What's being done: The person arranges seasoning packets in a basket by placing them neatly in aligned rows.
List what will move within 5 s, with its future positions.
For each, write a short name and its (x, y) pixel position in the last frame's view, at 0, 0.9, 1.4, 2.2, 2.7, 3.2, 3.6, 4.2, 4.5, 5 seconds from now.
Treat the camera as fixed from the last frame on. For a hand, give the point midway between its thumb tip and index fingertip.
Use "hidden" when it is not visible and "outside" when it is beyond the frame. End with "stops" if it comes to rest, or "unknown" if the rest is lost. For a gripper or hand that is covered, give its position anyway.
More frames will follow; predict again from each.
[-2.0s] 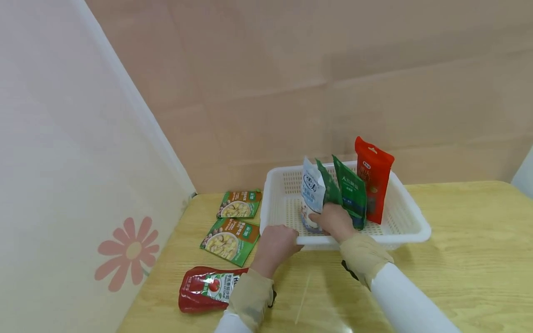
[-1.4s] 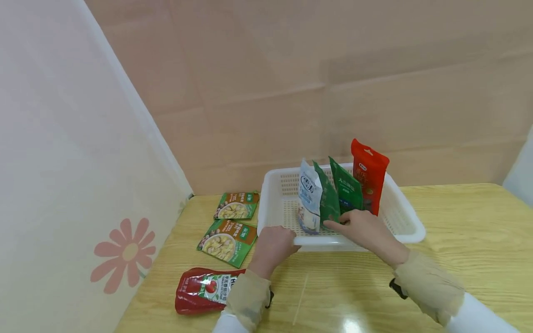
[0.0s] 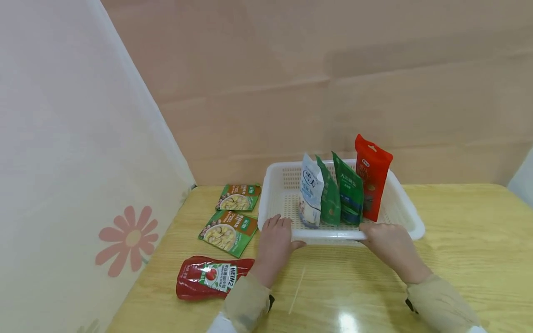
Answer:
red Heinz ketchup pouch: (214, 277) (214, 277) (214, 277) (222, 276) (223, 274) (222, 275) (222, 275) (221, 272) (222, 272) (222, 266)
left hand: (301, 237) (212, 275) (213, 273) (217, 284) (213, 282) (210, 282) (209, 277) (209, 275) stops

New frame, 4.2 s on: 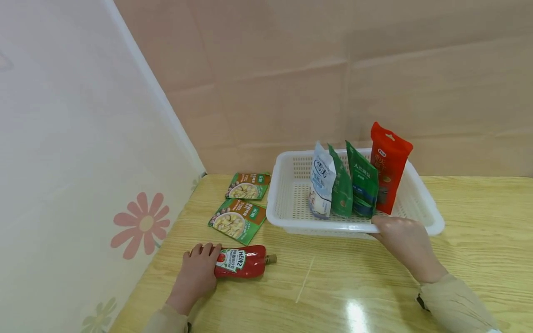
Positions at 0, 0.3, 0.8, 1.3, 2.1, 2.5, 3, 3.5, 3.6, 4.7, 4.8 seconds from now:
red Heinz ketchup pouch: (228, 261) (229, 261) (229, 254) (247, 250) (270, 236) (275, 235) (274, 223) (257, 201) (258, 200) (280, 177) (282, 176)
left hand: (217, 263) (217, 263) (215, 259) (234, 254) (271, 240) (287, 239) (282, 224) (273, 208) (274, 206) (291, 179) (292, 178)

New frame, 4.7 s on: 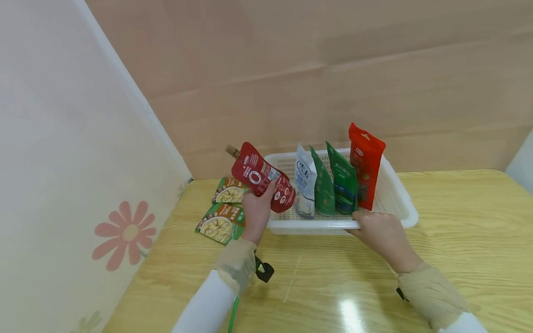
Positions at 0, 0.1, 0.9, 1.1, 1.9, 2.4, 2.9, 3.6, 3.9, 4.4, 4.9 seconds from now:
red Heinz ketchup pouch: (264, 179) (266, 177) (279, 177) (281, 177) (286, 181) (287, 185) stops
left hand: (275, 180) (276, 179) (286, 182) (286, 180) (290, 184) (290, 188) (289, 199) (289, 202) (289, 201) (289, 202) (290, 205)

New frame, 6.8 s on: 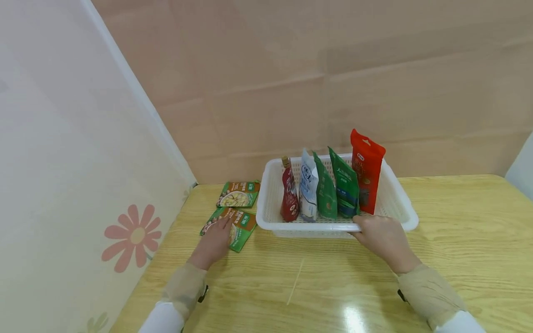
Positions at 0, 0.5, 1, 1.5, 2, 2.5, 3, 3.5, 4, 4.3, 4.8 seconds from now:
green and orange soup seasoning packet: (231, 228) (231, 228) (228, 226) (229, 225) (230, 225) (231, 225) (232, 222) (229, 222) (222, 207) (221, 209) (224, 215)
left hand: (234, 232) (231, 237) (230, 237) (232, 237) (233, 239) (235, 237) (237, 239) (234, 237) (223, 226) (226, 223) (242, 223)

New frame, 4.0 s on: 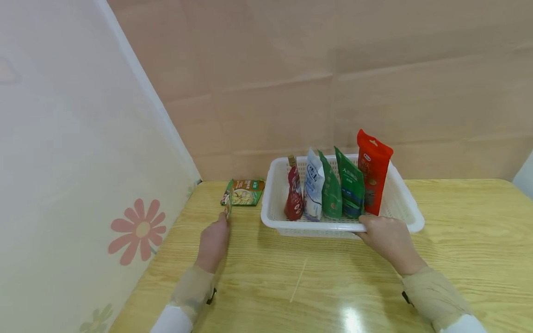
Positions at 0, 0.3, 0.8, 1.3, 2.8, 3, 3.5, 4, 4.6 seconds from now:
green and orange soup seasoning packet: (229, 203) (230, 204) (242, 206) (269, 219) (311, 217) (322, 212) (317, 224) (318, 226) (324, 240)
left hand: (228, 223) (231, 220) (248, 220) (276, 230) (317, 238) (307, 235) (295, 228) stops
right hand: (368, 234) (362, 233) (360, 231) (341, 233) (331, 250) (336, 247) (334, 253) (335, 258) (349, 247)

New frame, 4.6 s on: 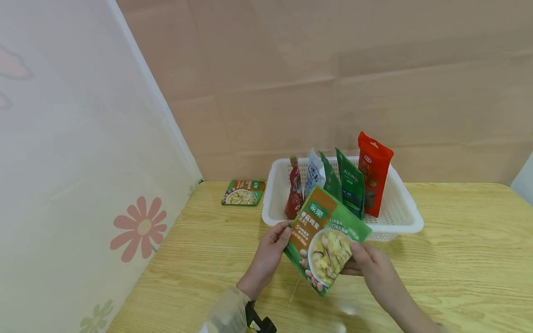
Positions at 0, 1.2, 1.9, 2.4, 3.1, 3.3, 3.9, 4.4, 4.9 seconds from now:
green and orange soup seasoning packet: (325, 240) (331, 227) (317, 227) (310, 225) (282, 214) (271, 192) (270, 177) (282, 176) (289, 179)
left hand: (298, 227) (322, 244) (302, 237) (300, 238) (280, 224) (270, 214) (269, 195) (279, 190) (286, 192)
right hand: (349, 246) (345, 241) (335, 246) (367, 225) (376, 234) stops

